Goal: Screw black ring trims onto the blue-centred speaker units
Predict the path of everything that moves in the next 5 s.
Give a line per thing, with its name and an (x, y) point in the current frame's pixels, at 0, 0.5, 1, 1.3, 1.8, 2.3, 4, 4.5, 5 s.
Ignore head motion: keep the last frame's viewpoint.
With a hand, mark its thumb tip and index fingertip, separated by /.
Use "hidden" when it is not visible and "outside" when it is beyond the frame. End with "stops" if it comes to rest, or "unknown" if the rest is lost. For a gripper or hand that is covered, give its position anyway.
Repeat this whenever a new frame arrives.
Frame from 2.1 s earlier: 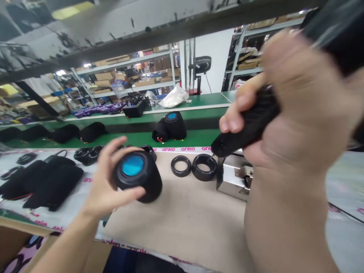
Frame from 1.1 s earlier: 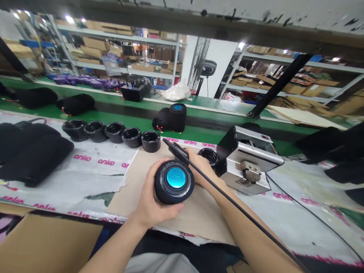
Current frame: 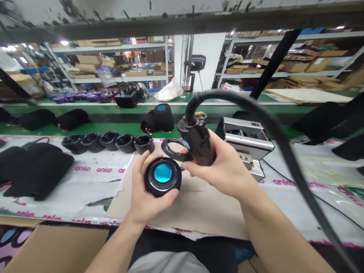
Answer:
black electric screwdriver: (198, 142) (185, 172) (196, 163) (193, 159) (186, 165) (183, 162) outside (297, 109) (350, 96)
black speaker with blue centre: (163, 177) (162, 182) (170, 180) (169, 179) (167, 179) (168, 180) (217, 182) stops
black ring trim: (176, 149) (164, 176) (172, 178) (170, 176) (169, 178) (169, 178) (216, 181) stops
left hand: (177, 187)/(149, 152) (183, 198)/(151, 151) (180, 205)/(156, 152) (180, 208)/(155, 150) (181, 210)/(159, 151) (183, 200)/(166, 159) (234, 200)/(213, 159) stops
right hand: (183, 161)/(184, 144) (184, 189)/(174, 169) (180, 197)/(175, 159) (177, 194)/(175, 160) (177, 195)/(170, 164) (175, 198)/(167, 159) outside/(350, 100) outside/(258, 58) unknown

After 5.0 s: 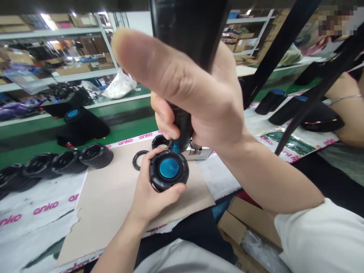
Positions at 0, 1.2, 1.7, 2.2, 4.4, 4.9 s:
black electric screwdriver: hidden hidden (251, 60) (259, 86) hidden hidden
left hand: (186, 182)/(164, 150) (185, 185)/(163, 149) (184, 182)/(163, 149) (184, 185)/(161, 149) (185, 195)/(162, 147) (184, 185)/(168, 153)

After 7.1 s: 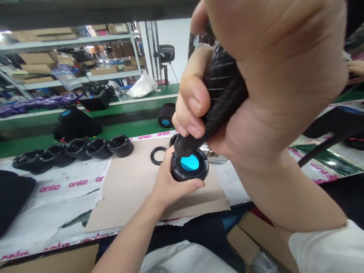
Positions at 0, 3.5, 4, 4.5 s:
black electric screwdriver: (225, 87) hidden hidden (194, 59)
black speaker with blue centre: (189, 165) (129, 120) stops
black speaker with blue centre: (80, 124) (65, 123) (21, 92) (101, 173)
left hand: (205, 181)/(183, 146) (57, 114)/(46, 116) (7, 77)/outside (133, 192)/(102, 158)

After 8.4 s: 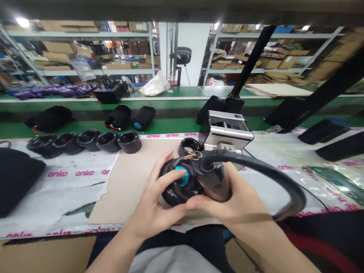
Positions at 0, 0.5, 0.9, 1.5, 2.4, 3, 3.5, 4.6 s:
black electric screwdriver: (212, 178) (210, 164) (243, 174) (214, 179) (209, 169) (296, 163) (290, 155) (209, 181)
black speaker with blue centre: (178, 182) (179, 185) (180, 184) (181, 183) (181, 181) (179, 178) (178, 177) (179, 173)
left hand: (187, 204)/(178, 168) (187, 206)/(174, 167) (196, 207)/(157, 156) (202, 211)/(161, 159) (202, 216)/(174, 158) (195, 195)/(175, 157) (193, 192)/(173, 158) (187, 187)/(179, 155)
right hand: (184, 201)/(194, 162) (201, 202)/(190, 164) (194, 203)/(202, 154) (184, 203)/(189, 167) (188, 195)/(187, 162) (275, 146)/(262, 135) (220, 170)/(218, 159) (190, 193)/(191, 166)

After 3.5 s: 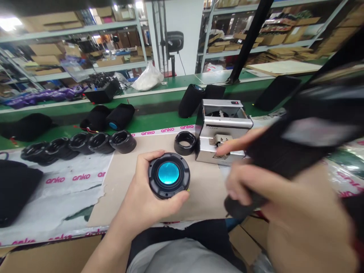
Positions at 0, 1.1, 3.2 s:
black electric screwdriver: (290, 144) (203, 177) hidden
black speaker with blue centre: (169, 176) (169, 172) (188, 171)
black ring trim: (169, 175) (168, 171) (188, 170)
left hand: (185, 190)/(162, 156) (178, 186)/(168, 152) (200, 183)/(187, 151)
right hand: (210, 167)/(209, 153) (181, 193)/(184, 162) unknown

